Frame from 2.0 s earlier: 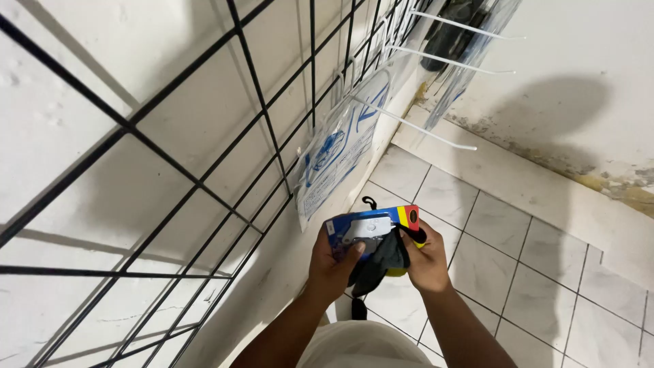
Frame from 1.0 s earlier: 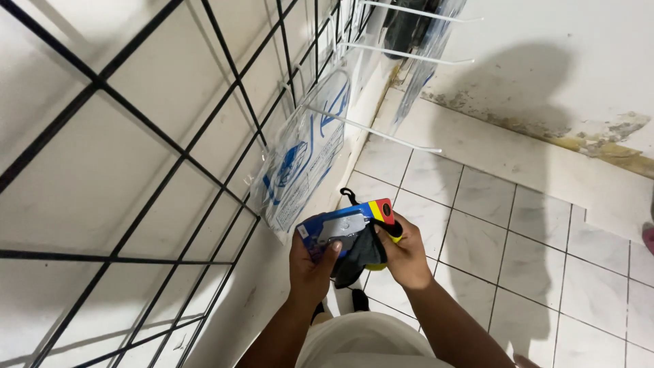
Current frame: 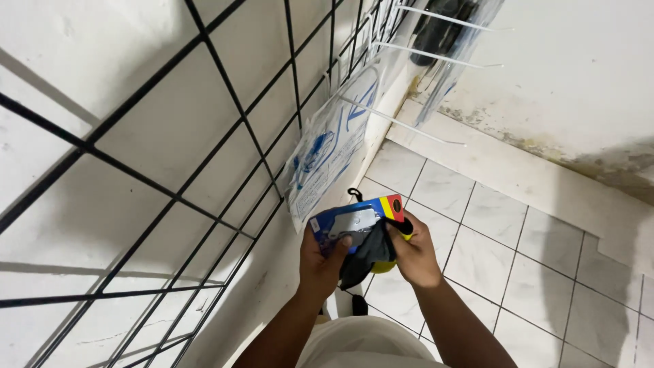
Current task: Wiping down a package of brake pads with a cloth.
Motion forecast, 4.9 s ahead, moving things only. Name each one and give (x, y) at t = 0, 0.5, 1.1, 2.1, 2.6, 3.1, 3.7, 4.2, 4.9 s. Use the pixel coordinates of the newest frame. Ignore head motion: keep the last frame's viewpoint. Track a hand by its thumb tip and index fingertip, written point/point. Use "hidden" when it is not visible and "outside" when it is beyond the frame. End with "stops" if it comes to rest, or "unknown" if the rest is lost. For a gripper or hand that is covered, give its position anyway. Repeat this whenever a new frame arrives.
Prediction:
blue brake pad package: (357, 223) (358, 226) (359, 226) (363, 228) (364, 232) (364, 234) (365, 236) (360, 231) (353, 224)
gray and yellow cloth: (372, 251) (372, 256) (374, 255) (380, 253) (379, 251) (377, 253) (379, 248) (398, 237) (486, 211)
left hand: (349, 241)/(336, 220) (350, 246)/(335, 220) (350, 247)/(339, 224) (349, 245)/(343, 219) (348, 249)/(343, 222) (351, 250)/(346, 225) (353, 253)/(349, 227) (346, 244)/(344, 228) (317, 227)/(334, 214)
right hand: (386, 226)/(380, 224) (387, 231)/(381, 224) (390, 228)/(384, 223) (390, 228)/(387, 223) (391, 230)/(393, 230) (390, 236)/(387, 229) (392, 224)/(386, 226) (422, 199)/(406, 196) (515, 229)/(516, 223)

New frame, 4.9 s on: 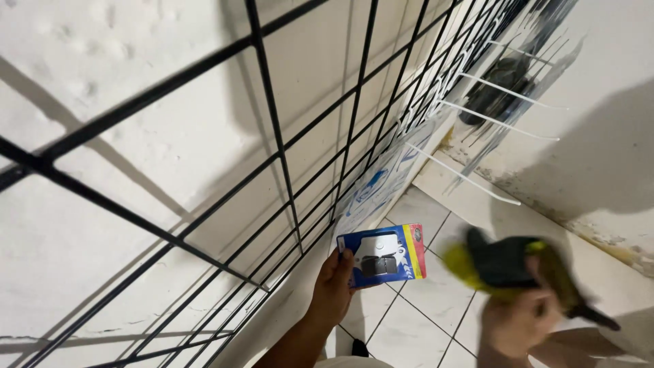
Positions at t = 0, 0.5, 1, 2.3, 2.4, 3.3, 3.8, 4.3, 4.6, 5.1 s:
blue brake pad package: (381, 256) (377, 257) (395, 243) (396, 251) (398, 252) (401, 253) stops
gray and yellow cloth: (511, 266) (424, 249) (412, 269) (428, 278) (424, 280) (423, 271) stops
left hand: (346, 252)/(362, 241) (355, 254)/(370, 256) (364, 250)/(378, 257) (364, 252)/(374, 263) (366, 253)/(375, 266) (369, 253)/(380, 262) (371, 251)/(379, 263) (375, 255)/(383, 265) (374, 256)/(386, 258) (375, 260)/(383, 271)
right hand: (541, 290)/(541, 284) (378, 304)/(374, 259) (376, 308)/(379, 268) (386, 304)/(382, 268) (383, 308)/(377, 269) (388, 292)/(385, 271) (390, 291)/(392, 261) (393, 293)/(395, 263) (389, 292)/(397, 262) (386, 292)/(398, 263)

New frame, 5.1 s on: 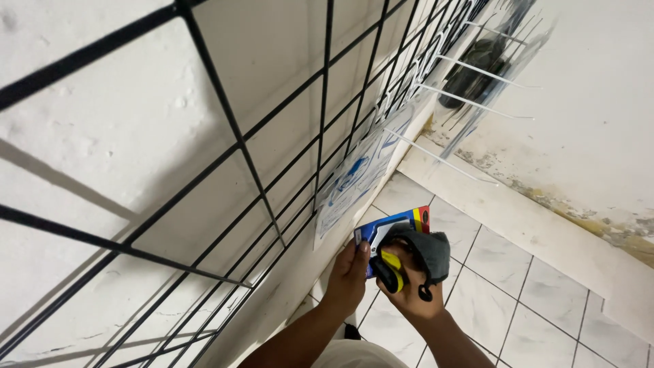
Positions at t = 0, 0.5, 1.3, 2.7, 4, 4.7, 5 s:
blue brake pad package: (392, 240) (388, 239) (388, 241) (382, 244) (378, 244) (382, 244) (380, 249)
gray and yellow cloth: (414, 255) (413, 252) (432, 245) (424, 251) (423, 244) (415, 253) (415, 253)
left hand: (365, 247)/(373, 258) (363, 248)/(373, 257) (358, 247)/(369, 242) (352, 248)/(363, 253) (345, 246)/(360, 240) (351, 248)/(365, 252) (350, 250)/(363, 253)
right hand: (377, 278)/(387, 249) (381, 267)/(389, 247) (396, 255)/(405, 243) (401, 267)/(403, 247) (403, 272)/(402, 250) (405, 268)/(397, 249) (406, 273)/(396, 251)

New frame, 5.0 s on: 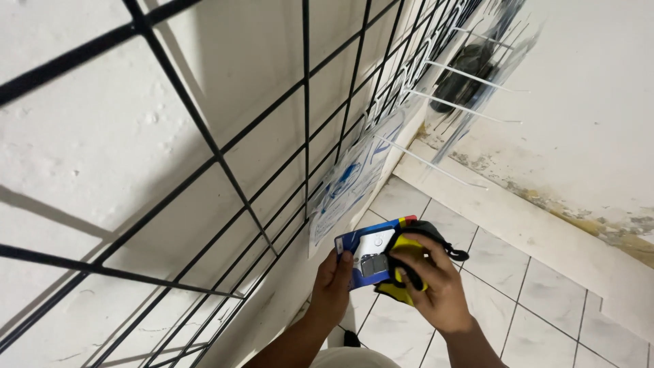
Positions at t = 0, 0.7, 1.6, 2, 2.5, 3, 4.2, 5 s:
gray and yellow cloth: (412, 257) (411, 260) (408, 265) (410, 263) (411, 264) (416, 262) (407, 275) (406, 275)
right hand: (403, 276)/(392, 255) (407, 271)/(400, 250) (403, 272)/(395, 254) (403, 274)/(392, 255) (404, 272)/(394, 254) (411, 271)/(409, 249) (414, 252)/(410, 248) (412, 254)/(409, 250)

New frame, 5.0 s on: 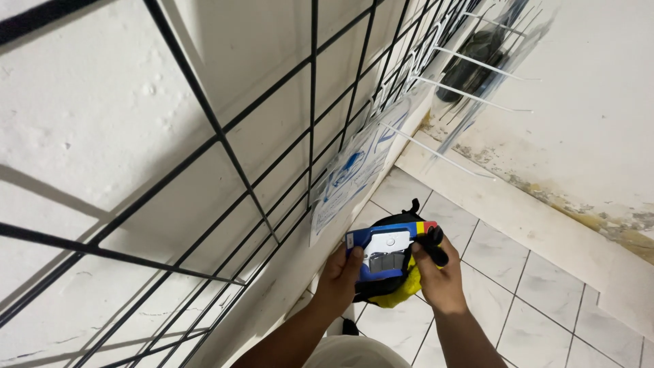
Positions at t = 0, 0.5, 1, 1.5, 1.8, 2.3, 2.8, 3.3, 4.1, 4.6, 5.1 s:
blue brake pad package: (389, 252) (388, 253) (387, 245) (385, 246) (387, 249) (388, 247) (397, 243) (388, 241) (385, 235) stops
gray and yellow cloth: (408, 271) (405, 274) (398, 279) (396, 276) (398, 280) (401, 277) (403, 278) (412, 263) (409, 257) (409, 261) (414, 251)
left hand: (356, 251)/(367, 254) (355, 250)/(365, 252) (372, 269)/(357, 224) (369, 264)/(360, 230) (371, 265)/(361, 231) (371, 265)/(359, 226) (378, 268)/(364, 229) (368, 256)/(375, 240) (376, 251)/(371, 235) (379, 253)/(381, 238) (373, 253)/(376, 242)
right hand: (415, 250)/(411, 246) (408, 259)/(409, 242) (410, 252)/(412, 236) (402, 261)/(406, 240) (407, 258)/(408, 244) (402, 272)/(410, 243) (423, 254)/(421, 245) (397, 271)/(414, 248) (397, 257)/(421, 239) (382, 259)/(412, 240) (391, 264)/(422, 236)

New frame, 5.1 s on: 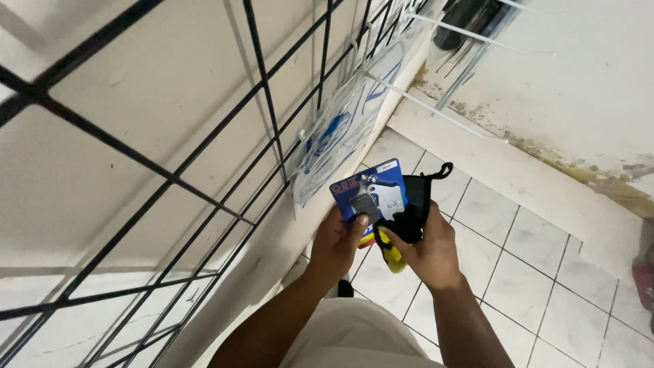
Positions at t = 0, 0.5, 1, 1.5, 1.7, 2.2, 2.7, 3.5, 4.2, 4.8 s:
blue brake pad package: (371, 200) (384, 200) (368, 189) (372, 191) (372, 191) (369, 193) (368, 194) (364, 195) (369, 198) (370, 196)
gray and yellow cloth: (406, 217) (397, 214) (384, 225) (390, 217) (388, 220) (386, 223) (385, 224) (384, 226) (395, 215) (393, 216)
left hand: (363, 221)/(366, 209) (373, 227)/(378, 220) (358, 220)/(360, 195) (369, 229)/(362, 194) (366, 230)/(360, 194) (360, 227)/(357, 190) (358, 228)/(353, 190) (356, 227)/(352, 191) (358, 230)/(356, 205) (364, 233)/(361, 206)
right hand: (382, 231)/(414, 201) (388, 234)/(407, 187) (372, 217)/(382, 189) (378, 220)/(386, 181) (375, 220)/(384, 181) (378, 223)/(382, 184) (378, 225)/(381, 187) (375, 224)/(378, 204) (374, 221)/(395, 196) (377, 221)/(395, 194)

